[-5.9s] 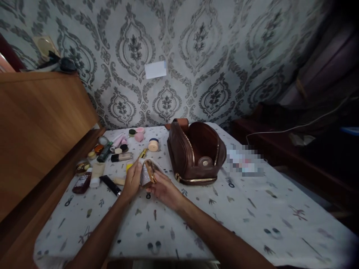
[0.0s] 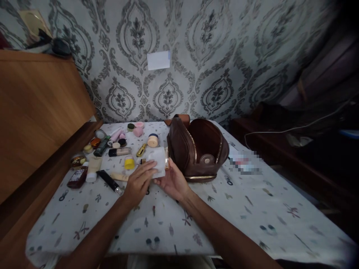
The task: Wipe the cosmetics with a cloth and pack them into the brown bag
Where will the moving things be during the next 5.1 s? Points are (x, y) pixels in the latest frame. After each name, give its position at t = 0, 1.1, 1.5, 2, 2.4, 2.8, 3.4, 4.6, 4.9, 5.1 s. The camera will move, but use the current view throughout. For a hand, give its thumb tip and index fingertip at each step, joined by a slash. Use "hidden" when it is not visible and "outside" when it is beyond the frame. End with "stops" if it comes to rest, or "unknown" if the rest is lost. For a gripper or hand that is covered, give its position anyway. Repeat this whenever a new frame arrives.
square gold compact: (163, 159) (151, 169) (151, 171) (156, 165) (161, 163) (160, 161) (154, 164) (159, 168) (161, 167) (162, 169)
white wiping cloth: (157, 162) (140, 176) (146, 190) (148, 183) (152, 182) (151, 185) (143, 182) (144, 173) (146, 169) (153, 170)
left hand: (151, 176)/(159, 173) (142, 160)/(145, 160) (141, 159)/(149, 164) (149, 164)/(154, 161) (156, 172)/(157, 162) (153, 168)/(156, 164) (143, 160)/(148, 163) (147, 165)/(149, 160) (149, 167)/(152, 161) (157, 177)/(158, 163)
right hand: (168, 157)/(156, 160) (156, 173)/(149, 159) (154, 179)/(151, 158) (150, 174)/(163, 152) (152, 173)/(169, 148) (152, 178)/(166, 148) (157, 169)/(157, 157) (155, 171)/(157, 160) (158, 171)/(162, 154) (161, 173)/(159, 159)

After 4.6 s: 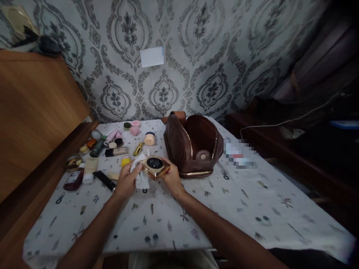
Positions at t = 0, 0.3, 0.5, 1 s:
white wiping cloth: (140, 172) (142, 168) (149, 168) (151, 171)
left hand: (143, 164)/(146, 159) (146, 165)/(149, 159) (154, 175)/(154, 161) (149, 178)/(158, 166)
right hand: (152, 169)/(154, 158) (155, 169)/(159, 152) (158, 171)/(156, 157) (151, 173)/(156, 154)

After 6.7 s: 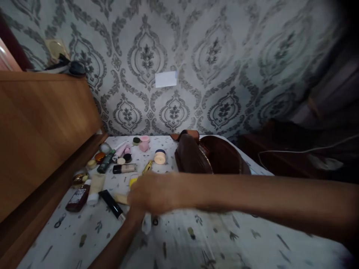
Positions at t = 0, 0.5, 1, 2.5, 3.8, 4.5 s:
white wiping cloth: hidden (151, 199) (154, 193) hidden (152, 188) (143, 188)
round pink compact: (145, 139) (145, 139) hidden (152, 181) hidden (155, 185)

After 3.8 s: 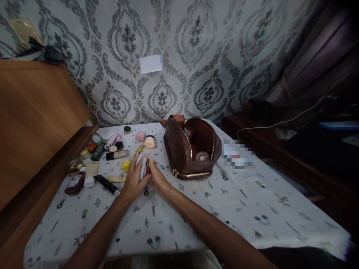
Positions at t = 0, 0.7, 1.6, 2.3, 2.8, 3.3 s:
white wiping cloth: (142, 166) (134, 166) (138, 173) (148, 179) (150, 183) (151, 182)
round pink compact: hidden (144, 163) (157, 156) (197, 124) (195, 139) hidden
left hand: (148, 171)/(146, 157) (146, 169)/(137, 159) (148, 176)/(143, 170) (148, 173)/(145, 178) (152, 178)/(150, 176) (152, 180)/(151, 176)

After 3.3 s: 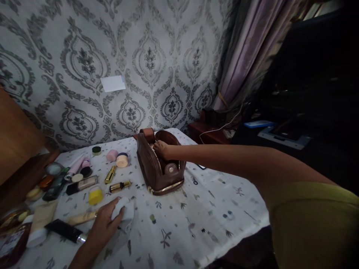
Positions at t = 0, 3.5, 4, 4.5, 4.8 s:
white wiping cloth: (123, 209) (110, 213) (134, 204) (117, 210) (121, 211)
round jar with gold lid: (14, 217) (110, 216) (138, 192) (126, 220) (134, 212)
left hand: (124, 207)/(124, 201) (110, 197)/(113, 193) (134, 207)/(130, 189) (117, 199)/(117, 209) (129, 206)/(128, 196)
right hand: (158, 158)/(155, 154) (114, 243)/(112, 201) (134, 195)/(133, 195) (121, 231)/(119, 212) (122, 234)/(123, 206)

